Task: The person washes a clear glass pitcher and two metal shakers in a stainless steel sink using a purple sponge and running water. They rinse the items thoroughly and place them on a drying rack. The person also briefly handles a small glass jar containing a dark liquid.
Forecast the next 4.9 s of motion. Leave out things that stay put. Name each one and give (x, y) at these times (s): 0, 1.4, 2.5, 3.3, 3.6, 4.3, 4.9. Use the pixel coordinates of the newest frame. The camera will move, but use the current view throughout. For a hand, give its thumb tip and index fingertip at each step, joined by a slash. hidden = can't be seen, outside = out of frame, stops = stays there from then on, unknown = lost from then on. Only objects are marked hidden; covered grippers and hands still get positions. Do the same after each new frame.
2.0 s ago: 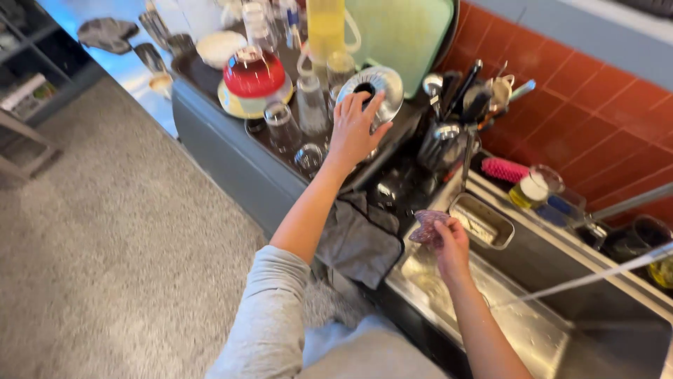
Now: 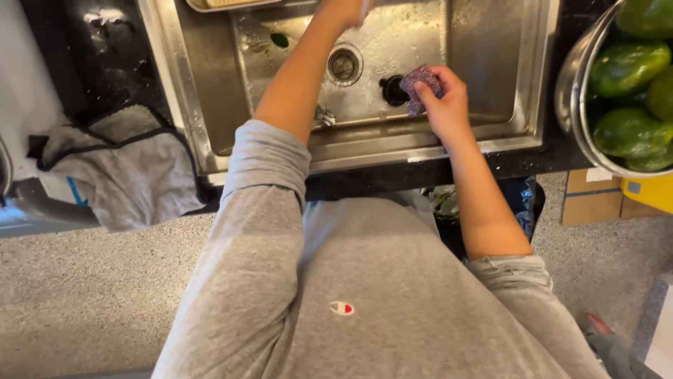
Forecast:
purple sponge: (420, 87) (407, 84) (288, 94) (274, 87) (276, 63) (293, 77) (261, 91)
clear juicer bowl with spout: (300, 97) (313, 51) (303, 47) (253, 49) (269, 43) (270, 55) (225, 48)
right hand: (416, 83)/(418, 76) (417, 76)/(421, 70) (288, 132)/(291, 100) (300, 64)/(262, 56) (315, 49)/(266, 42) (292, 121)/(292, 89) (287, 89)/(262, 60)

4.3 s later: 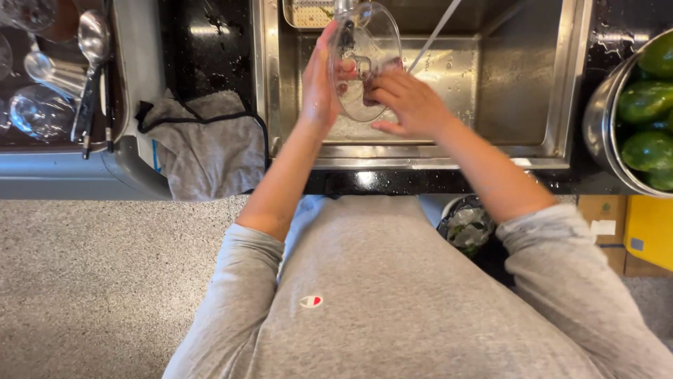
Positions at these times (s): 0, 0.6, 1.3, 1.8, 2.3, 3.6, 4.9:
purple sponge: (379, 84) (353, 91) (352, 91) (360, 84) (373, 87) (427, 58) (404, 80)
clear juicer bowl with spout: (365, 62) (337, 48) (372, 58) (359, 58) (352, 65) (368, 94) (358, 117)
left hand: (318, 43)/(329, 22) (341, 63)/(323, 30) (320, 65)/(353, 62) (339, 67)/(354, 59) (300, 46)/(338, 59) (347, 57)/(363, 66) (388, 111)/(382, 99)
right hand: (371, 123)/(372, 96) (385, 88)/(354, 67) (362, 104)/(360, 81) (374, 97)/(361, 64) (364, 124)/(364, 97) (434, 64)/(433, 65) (388, 88)/(393, 74)

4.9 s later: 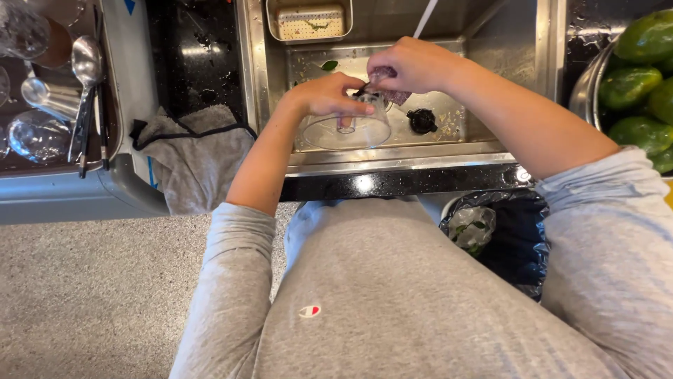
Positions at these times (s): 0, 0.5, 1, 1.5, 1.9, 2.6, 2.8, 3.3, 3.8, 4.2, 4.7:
purple sponge: (389, 84) (378, 89) (373, 95) (367, 95) (377, 90) (386, 73) (389, 68) (395, 46) (366, 57) (365, 68) (363, 58)
clear juicer bowl with spout: (346, 121) (342, 121) (335, 123) (331, 121) (333, 120) (355, 115) (360, 116) (356, 90) (374, 86) (378, 84) (372, 81)
left hand: (374, 114)/(369, 103) (371, 111)/(364, 102) (367, 118)/(362, 107) (365, 120)/(356, 109) (364, 116)/(358, 108) (367, 100)/(373, 88) (365, 91)/(379, 83) (355, 75)/(368, 62) (323, 49)/(363, 60) (337, 48)/(364, 58) (343, 45)/(358, 47)
right hand: (374, 92)/(378, 79) (372, 91)/(380, 79) (371, 98)/(375, 91) (367, 99)/(373, 89) (374, 92)/(375, 91) (374, 68)/(376, 59) (378, 56)/(377, 51) (391, 27)/(389, 27) (371, 56)/(379, 40) (369, 69)/(359, 53) (378, 58)/(364, 45)

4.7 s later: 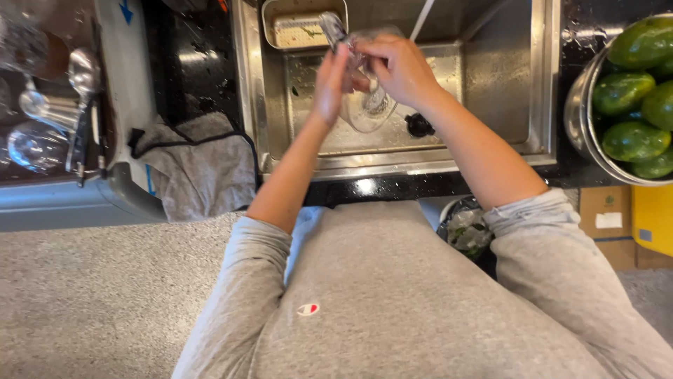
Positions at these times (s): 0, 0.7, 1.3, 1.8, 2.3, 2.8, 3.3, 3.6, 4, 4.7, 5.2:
purple sponge: (361, 58) (365, 79) (381, 84) (386, 66) (366, 107) (371, 109) (363, 90) (342, 108) (363, 125) outside hidden
clear juicer bowl with spout: (370, 81) (361, 54) (372, 59) (383, 50) (368, 52) (356, 69) (347, 73) (349, 58) (361, 93) (311, 82) (330, 58)
left hand: (340, 46)/(356, 47) (353, 63)/(328, 41) (365, 74)/(341, 46) (392, 84)/(352, 38) (347, 53)/(342, 40) (298, 38)/(340, 51) (292, 53)/(316, 45) (315, 58)/(320, 41) (323, 72)/(338, 68) (258, 79)/(276, 64) (283, 40)/(300, 30)
right hand: (376, 58)/(361, 45) (378, 76)/(356, 68) (439, 46)/(375, 47) (469, 45)/(389, 43) (375, 124)/(361, 105) (370, 119)/(364, 109) (364, 127)/(355, 92) (351, 129)/(338, 102) (357, 141)/(360, 124) outside outside

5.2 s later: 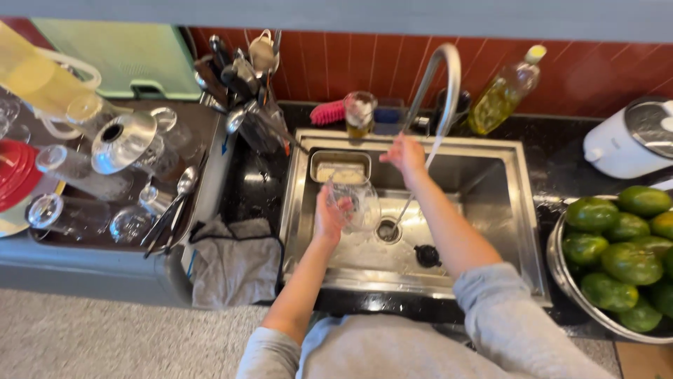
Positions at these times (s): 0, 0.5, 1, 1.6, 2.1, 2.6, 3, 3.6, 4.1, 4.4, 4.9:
clear juicer bowl with spout: (352, 205) (409, 209) (422, 220) (398, 230) (391, 238) (427, 223) (418, 214) (384, 230) (427, 227) (443, 227) (430, 191)
left hand: (321, 190)/(333, 185) (430, 180)/(418, 194) (457, 173)/(439, 182) (378, 212)/(379, 221) (372, 219)/(374, 217) (437, 196)/(439, 194) (396, 215)/(395, 211) (356, 235)/(358, 241) (410, 213)/(407, 216) (452, 203)/(453, 181) (436, 200)/(428, 202)
right hand: (400, 136)/(393, 142) (446, 187)/(427, 187) (452, 192)/(439, 196) (419, 210)/(410, 211) (389, 211)/(386, 212) (448, 213)/(444, 213) (447, 204)/(441, 200) (392, 201)/(390, 205) (455, 238)/(462, 212) (462, 241)/(475, 217) (445, 213)/(460, 188)

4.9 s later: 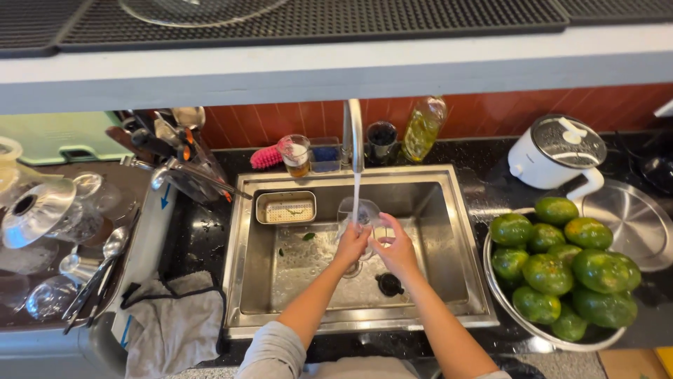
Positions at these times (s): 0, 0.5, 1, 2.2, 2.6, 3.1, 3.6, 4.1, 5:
clear juicer bowl with spout: (360, 221) (338, 226) (344, 227) (365, 209) (369, 211) (385, 192) (340, 211) (338, 237) (383, 224)
left hand: (370, 229)/(364, 232) (339, 219)/(346, 225) (351, 218)/(356, 219) (364, 215)/(377, 218) (377, 209)/(387, 217) (394, 200)/(389, 190) (355, 215)/(346, 202) (316, 218)/(314, 215) (366, 218)/(369, 217)
right hand: (371, 242)/(382, 216) (351, 218)/(349, 222) (355, 216)/(353, 217) (367, 214)/(374, 200) (374, 215)/(379, 202) (401, 196)/(401, 178) (343, 187)/(344, 183) (357, 221)/(352, 213) (405, 222)/(415, 206)

